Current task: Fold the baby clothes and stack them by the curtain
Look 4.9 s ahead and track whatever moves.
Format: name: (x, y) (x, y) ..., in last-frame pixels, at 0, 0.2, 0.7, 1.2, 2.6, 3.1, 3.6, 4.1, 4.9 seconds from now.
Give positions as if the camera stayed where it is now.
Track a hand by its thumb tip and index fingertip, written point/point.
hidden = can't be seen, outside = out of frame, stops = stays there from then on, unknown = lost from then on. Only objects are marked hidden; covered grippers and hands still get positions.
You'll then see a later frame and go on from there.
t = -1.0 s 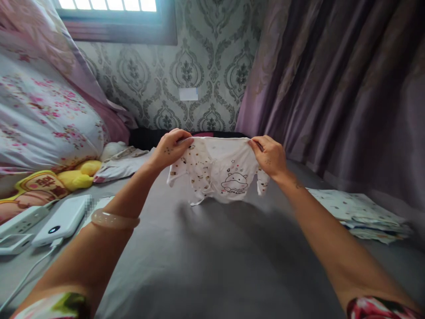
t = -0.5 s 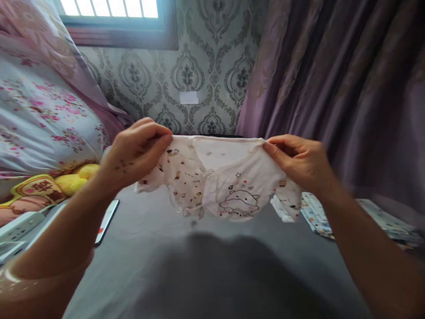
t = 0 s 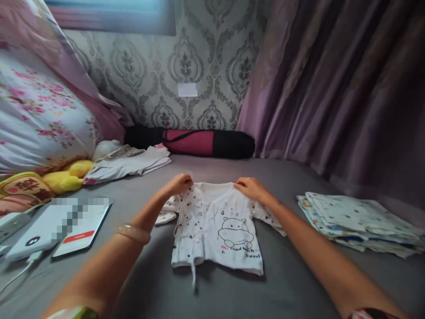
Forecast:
white baby shirt with hippo print: (216, 225) (216, 222) (212, 206) (211, 196) (211, 194) stops
left hand: (191, 183)/(190, 188) (192, 184)/(193, 189) (194, 175)/(193, 178) (195, 170)/(195, 173) (231, 207)/(231, 203) (231, 207)/(231, 203) (232, 207)/(228, 198) (233, 208)/(227, 198) (212, 186)/(210, 183)
right hand: (235, 184)/(236, 188) (232, 188)/(234, 191) (228, 179)/(230, 182) (228, 174)/(229, 176) (258, 200)/(259, 196) (273, 188)/(265, 186) (246, 190)/(244, 183) (263, 193)/(262, 187) (231, 184)/(237, 179)

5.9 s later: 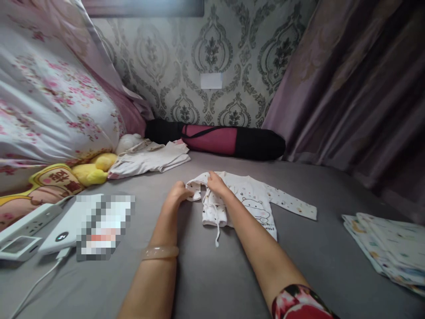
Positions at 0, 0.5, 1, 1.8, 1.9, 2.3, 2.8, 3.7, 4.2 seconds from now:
left hand: (191, 195)/(189, 195) (173, 182)/(174, 177) (177, 177)/(168, 180) (174, 174)/(173, 171) (172, 174)/(172, 172) (197, 180)/(199, 176) (187, 178)/(189, 175) (210, 219)/(204, 210) (205, 216)/(206, 209)

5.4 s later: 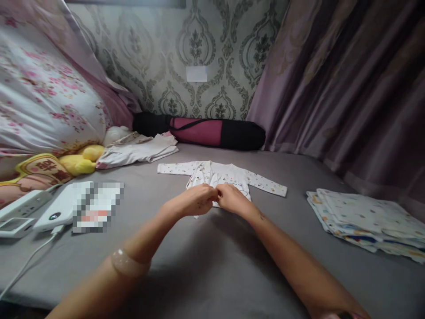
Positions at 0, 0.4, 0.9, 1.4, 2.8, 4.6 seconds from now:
left hand: (206, 199)/(213, 202) (198, 192)/(199, 193) (207, 198)/(202, 195) (207, 191)/(206, 193) (203, 193)/(206, 195) (197, 193)/(201, 184)
right hand: (219, 197)/(216, 199) (216, 197)/(216, 195) (221, 193)/(219, 195) (220, 183)/(218, 185) (221, 177)/(219, 180) unknown

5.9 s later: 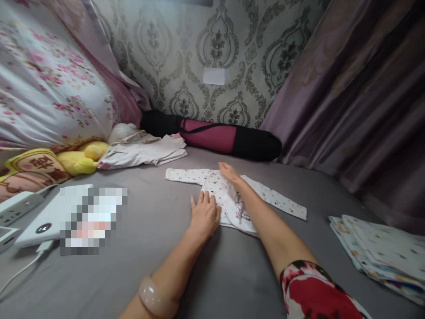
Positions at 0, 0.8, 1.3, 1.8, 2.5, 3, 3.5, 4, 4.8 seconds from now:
left hand: (218, 207)/(215, 199) (228, 215)/(230, 219) (224, 217)/(228, 217) (227, 213)/(229, 212) (226, 218)/(226, 207) (232, 216)/(228, 211) (225, 217)/(227, 214) (228, 218)/(226, 217) (234, 218)/(235, 222)
right hand: (219, 164)/(216, 165) (235, 185)/(231, 183) (234, 181)/(231, 183) (235, 186)/(234, 177) (256, 231)/(254, 214) (273, 265)/(265, 245) (274, 265)/(268, 246) (275, 265)/(268, 245) (281, 263)/(270, 251)

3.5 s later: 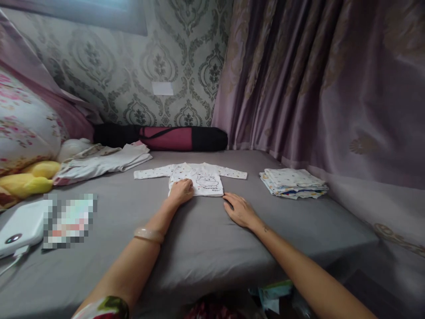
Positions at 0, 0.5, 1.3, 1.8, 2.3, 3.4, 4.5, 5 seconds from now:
left hand: (191, 188)/(193, 188) (193, 189)/(192, 190) (197, 187)/(199, 191) (198, 187)/(202, 188) (195, 187)/(198, 184) (170, 190)/(167, 195) (160, 171)/(162, 177) (177, 181)/(181, 176)
right hand: (225, 205)/(222, 198) (226, 205)/(222, 198) (228, 201)/(223, 199) (223, 170)/(220, 172) (197, 170)/(203, 165) (178, 171)/(182, 166) (180, 175)/(184, 168) (189, 179)/(191, 173)

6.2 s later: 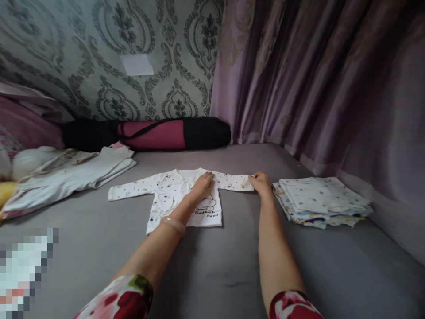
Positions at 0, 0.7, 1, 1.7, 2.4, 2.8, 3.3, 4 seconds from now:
left hand: (213, 181)/(215, 176) (221, 185)/(216, 173) (221, 187)/(218, 173) (170, 199)/(170, 187) (167, 196)/(167, 188) stops
right hand: (250, 178)/(250, 178) (252, 174)/(251, 173) (245, 163)/(246, 163) (233, 161)/(232, 159) (192, 170)/(192, 167) (183, 172)/(186, 171) (200, 174)/(204, 169) (198, 175)/(207, 168)

